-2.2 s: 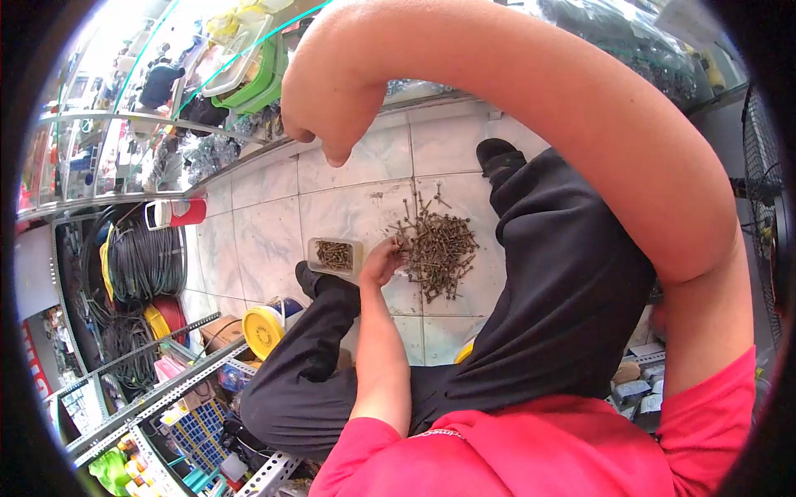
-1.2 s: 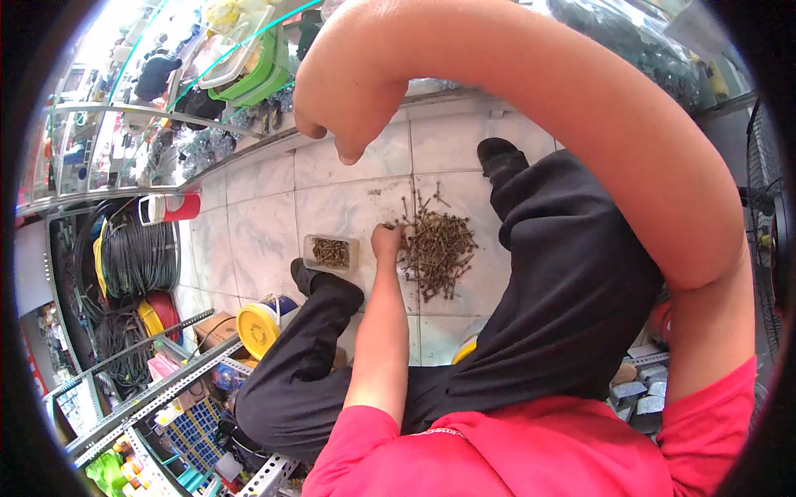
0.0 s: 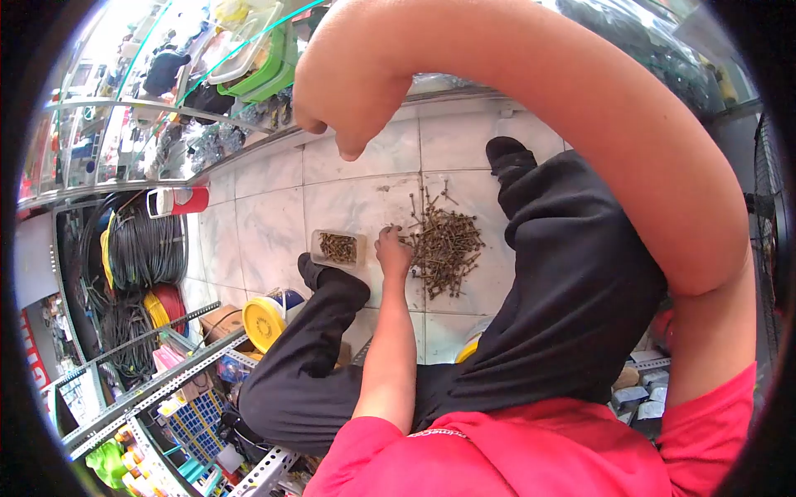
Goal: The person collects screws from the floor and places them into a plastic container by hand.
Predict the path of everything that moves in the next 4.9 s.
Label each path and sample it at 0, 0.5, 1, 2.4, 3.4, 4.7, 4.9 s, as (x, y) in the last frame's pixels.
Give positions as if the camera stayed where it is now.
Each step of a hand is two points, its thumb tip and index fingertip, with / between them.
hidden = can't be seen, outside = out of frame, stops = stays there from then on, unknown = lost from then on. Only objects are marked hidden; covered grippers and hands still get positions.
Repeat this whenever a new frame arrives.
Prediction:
handful of brass screws: (402, 239) (404, 245) (398, 253) (392, 240) (338, 245) hidden hidden
left hand: (404, 246)/(398, 230) (408, 250)/(399, 246) (404, 256)/(399, 253) (380, 233)/(398, 224) (344, 239)/(339, 243) (412, 234)/(417, 220) (415, 234)/(419, 222)

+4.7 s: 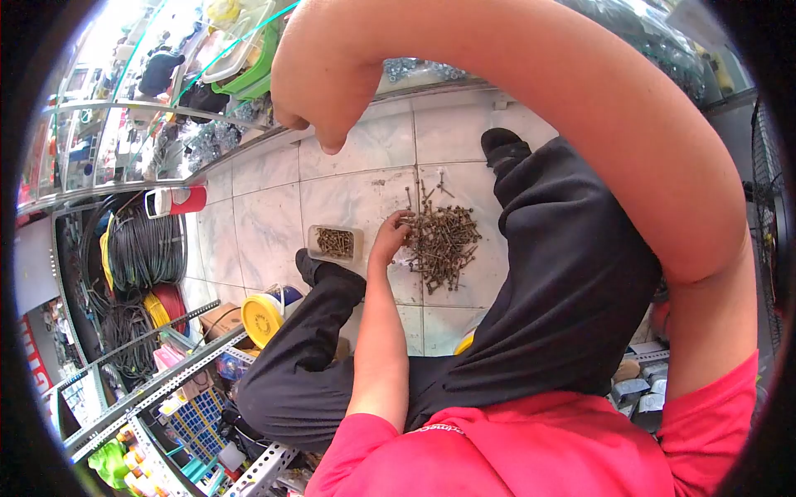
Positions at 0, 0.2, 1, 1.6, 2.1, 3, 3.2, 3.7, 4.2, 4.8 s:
handful of brass screws: (409, 229) (410, 231) (411, 237) (326, 238) hidden hidden hidden hidden hidden hidden
handful of brass screws: hidden hidden hidden hidden hidden (413, 220) (413, 219) (413, 220) (401, 221) (394, 207)
left hand: (408, 227)/(413, 213) (411, 227)/(415, 215) (405, 222)/(417, 219) (333, 235)/(326, 235) (403, 212)/(394, 215) (412, 228)/(414, 212) (412, 228)/(411, 217) (414, 224)/(409, 216) (399, 215)/(405, 208) (398, 204)/(395, 197)
right hand: (346, 129)/(334, 105) (351, 131)/(337, 101) (349, 132)/(335, 107) (359, 117)/(347, 98) (361, 118)/(355, 100) (367, 113)/(364, 85) (362, 120)/(348, 103) (358, 122)/(346, 100) (356, 126)/(344, 106) (365, 118)/(353, 100)

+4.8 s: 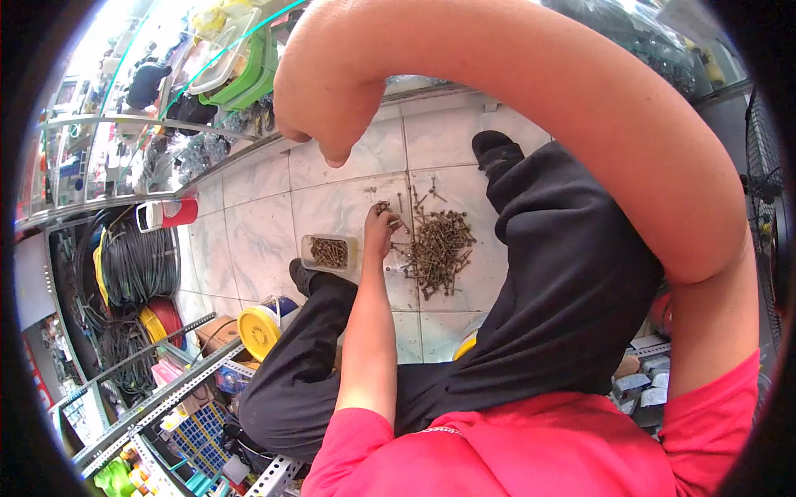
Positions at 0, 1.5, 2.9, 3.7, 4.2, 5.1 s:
handful of brass screws: (387, 214) (375, 258) (387, 249) (386, 273) (400, 273) (338, 261)
left hand: (391, 211)/(387, 204) (380, 258)/(373, 256) (392, 247)/(387, 246) (392, 273)/(385, 271) (405, 271)/(402, 268) (350, 255)/(343, 256)
right hand: (357, 131)/(343, 110) (355, 118)/(341, 102) (341, 137)/(333, 115) (356, 141)/(326, 100) (346, 139)/(317, 99) (343, 145)/(324, 106)

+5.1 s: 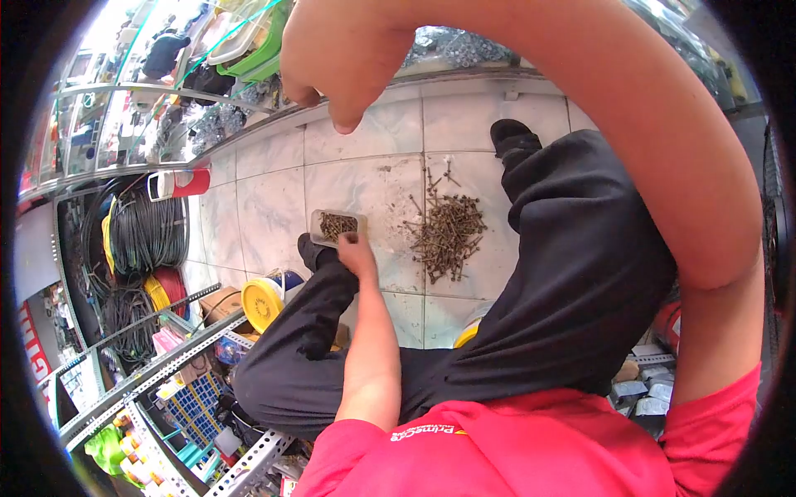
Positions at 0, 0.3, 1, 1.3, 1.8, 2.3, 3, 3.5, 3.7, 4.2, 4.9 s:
handful of brass screws: hidden hidden hidden (414, 211) (406, 208) (414, 197) (415, 215) (416, 214) (419, 208) (416, 212) (397, 182)
left hand: (359, 232)/(353, 233) (368, 216)/(362, 229) (418, 212)/(408, 218) (422, 209)/(411, 213) (416, 209)/(406, 211) (417, 200)/(407, 199) (414, 214)/(419, 209) (419, 205)/(422, 210) (425, 206)/(417, 212) (406, 201)/(417, 197) (396, 184)/(395, 182)
right hand: (360, 109)/(344, 73) (360, 108)/(344, 75) (363, 101)/(354, 80) (362, 106)/(354, 79) (375, 96)/(363, 72) (379, 86)/(370, 69) (356, 116)/(347, 83) (379, 101)/(362, 73) (368, 102)/(353, 80) (370, 99)/(356, 73) (398, 68)/(406, 68)

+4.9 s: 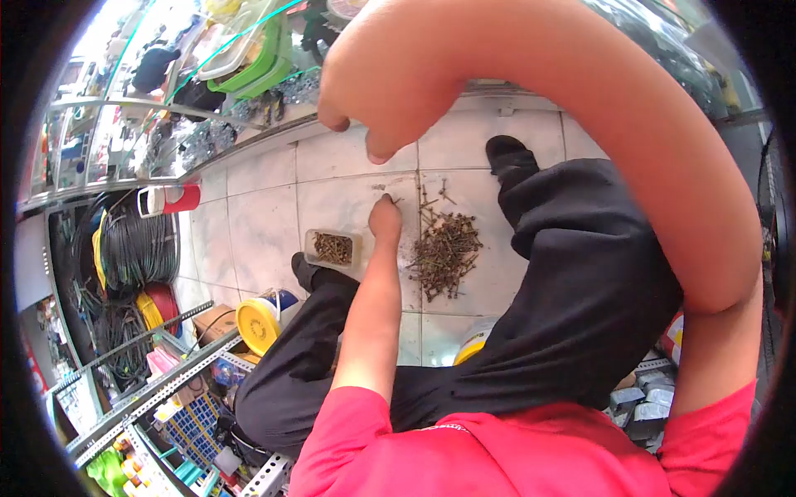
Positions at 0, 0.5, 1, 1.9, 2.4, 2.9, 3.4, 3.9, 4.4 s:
handful of brass screws: (392, 201) (319, 241) hidden hidden hidden hidden hidden hidden hidden
handful of brass screws: hidden hidden hidden hidden hidden (421, 241) (424, 247) (422, 241) (405, 237)
left hand: (390, 203)/(390, 201) (325, 236)/(318, 238) (451, 227)/(429, 236) (446, 234)/(432, 232) (447, 252)/(437, 239) (430, 239)/(430, 231) (420, 233)/(428, 225) (414, 227)/(429, 224) (394, 226)/(407, 216)
right hand: (418, 108)/(420, 103) (375, 134)/(375, 124) (401, 129)/(388, 104) (361, 170)/(335, 132) (363, 167)/(332, 127) (355, 162)/(324, 125) (366, 169)/(337, 126) stops

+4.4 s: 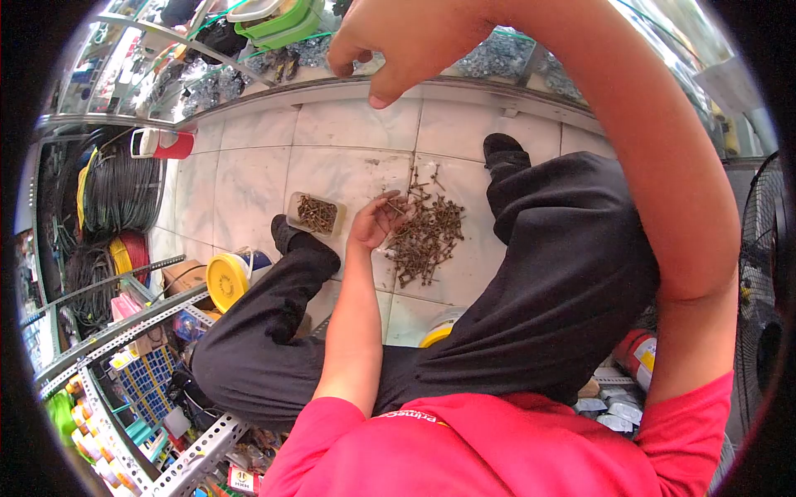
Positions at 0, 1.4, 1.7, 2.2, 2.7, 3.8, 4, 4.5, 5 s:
handful of brass screws: (392, 211) (312, 211) hidden hidden hidden hidden hidden hidden hidden
handful of brass screws: hidden hidden hidden (408, 218) (392, 217) (394, 218) (400, 211) stops
left hand: (383, 198)/(397, 191) (319, 205)/(307, 208) (398, 215)/(383, 206) (411, 220)/(403, 207) (385, 209)/(395, 201) (395, 205)/(399, 200) (410, 214)/(405, 206) (400, 212)/(399, 210) (387, 192)/(402, 192)
right hand: (396, 91)/(378, 63) (399, 83)/(387, 61) stops

